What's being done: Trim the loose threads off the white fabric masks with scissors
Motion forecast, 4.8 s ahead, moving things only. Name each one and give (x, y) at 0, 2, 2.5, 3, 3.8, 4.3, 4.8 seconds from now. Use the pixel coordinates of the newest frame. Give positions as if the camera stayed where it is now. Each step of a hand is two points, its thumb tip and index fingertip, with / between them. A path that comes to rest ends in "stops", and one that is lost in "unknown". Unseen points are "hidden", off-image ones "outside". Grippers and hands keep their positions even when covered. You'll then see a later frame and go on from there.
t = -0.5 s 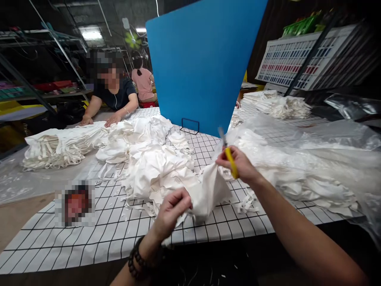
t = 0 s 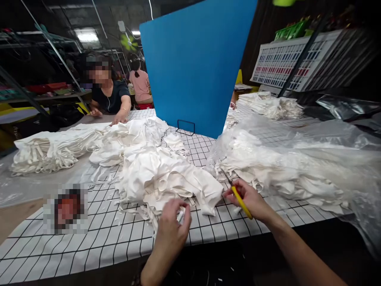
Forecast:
scissors with yellow and red handles: (236, 192) hidden hidden hidden (228, 217) (229, 217) (253, 194)
white fabric mask: (202, 189) hidden (186, 191) (195, 192) (207, 188) (207, 188) (202, 186)

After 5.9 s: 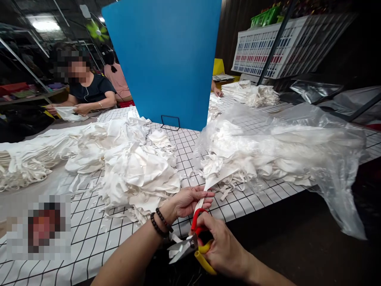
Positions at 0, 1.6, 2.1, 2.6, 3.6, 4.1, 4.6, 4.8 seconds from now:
scissors with yellow and red handles: (196, 242) hidden hidden (223, 195) (220, 208) (231, 193) (228, 174) (224, 174)
white fabric mask: (213, 173) hidden (181, 188) (197, 190) (207, 179) (207, 188) (196, 186) (195, 186)

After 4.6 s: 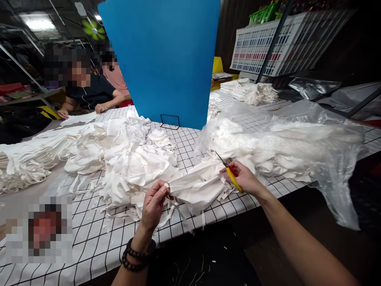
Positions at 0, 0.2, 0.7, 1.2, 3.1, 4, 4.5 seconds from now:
scissors with yellow and red handles: (229, 172) (225, 172) (218, 160) (198, 155) hidden (185, 201) (184, 202)
white fabric mask: (198, 184) (196, 184) (187, 187) (153, 164) (142, 186) (146, 182) (145, 182)
left hand: (166, 187)/(168, 191) (164, 187)/(166, 192) (145, 173)/(145, 180) (144, 110)/(145, 114) (153, 197)/(162, 199) (163, 200)/(170, 202) (163, 201)/(169, 205)
right hand: (223, 176)/(227, 172) (222, 177)/(226, 171) (214, 164)/(218, 159) (185, 163)/(191, 161) unknown

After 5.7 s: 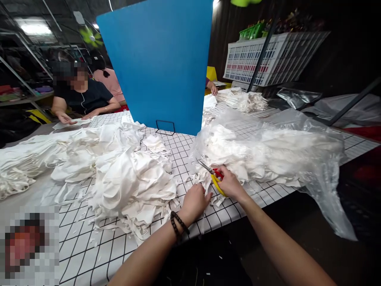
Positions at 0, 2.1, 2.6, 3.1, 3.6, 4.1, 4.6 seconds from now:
scissors with yellow and red handles: (214, 176) hidden hidden (202, 207) (196, 215) (197, 216) (199, 217)
white fabric mask: (205, 180) hidden hidden (180, 193) (185, 189) stops

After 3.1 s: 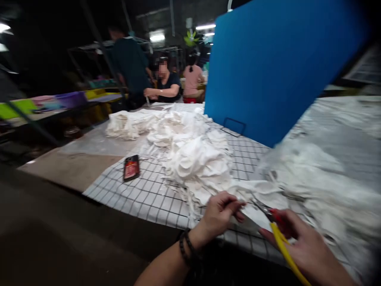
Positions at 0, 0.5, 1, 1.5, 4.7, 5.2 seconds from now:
scissors with yellow and red handles: (275, 225) (266, 228) (266, 229) (269, 233) hidden hidden
left hand: (246, 204)/(246, 208) (244, 206)/(245, 210) (246, 209)/(247, 218) (247, 208)/(247, 217) unknown
right hand: (263, 231)/(274, 222) (256, 230)/(267, 219) (256, 229)/(272, 231) (258, 230)/(278, 237) unknown

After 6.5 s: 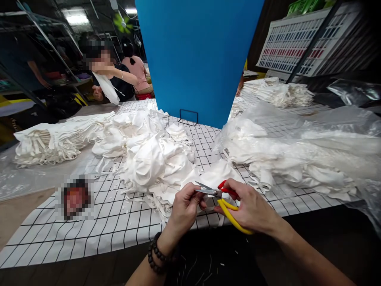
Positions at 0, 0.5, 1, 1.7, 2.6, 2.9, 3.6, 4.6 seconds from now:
scissors with yellow and red handles: (223, 200) (225, 203) (225, 204) (254, 182) (253, 171) (247, 210) (257, 193) (263, 186)
white fabric mask: (217, 174) (218, 175) (219, 175) (167, 157) stops
white fabric mask: hidden hidden hidden hidden (248, 160) (253, 167) (243, 179) (243, 179)
left hand: (203, 191)/(207, 196) (205, 193)/(208, 199) (206, 192)/(208, 200) (173, 128)/(169, 129) (240, 170)/(240, 169) unknown
right hand: (222, 206)/(225, 195) (218, 207)/(230, 200) (218, 210)/(232, 204) (253, 187)/(257, 182) (245, 170)/(253, 165) (243, 203)/(247, 195) (253, 194)/(256, 189) (251, 185)/(255, 178)

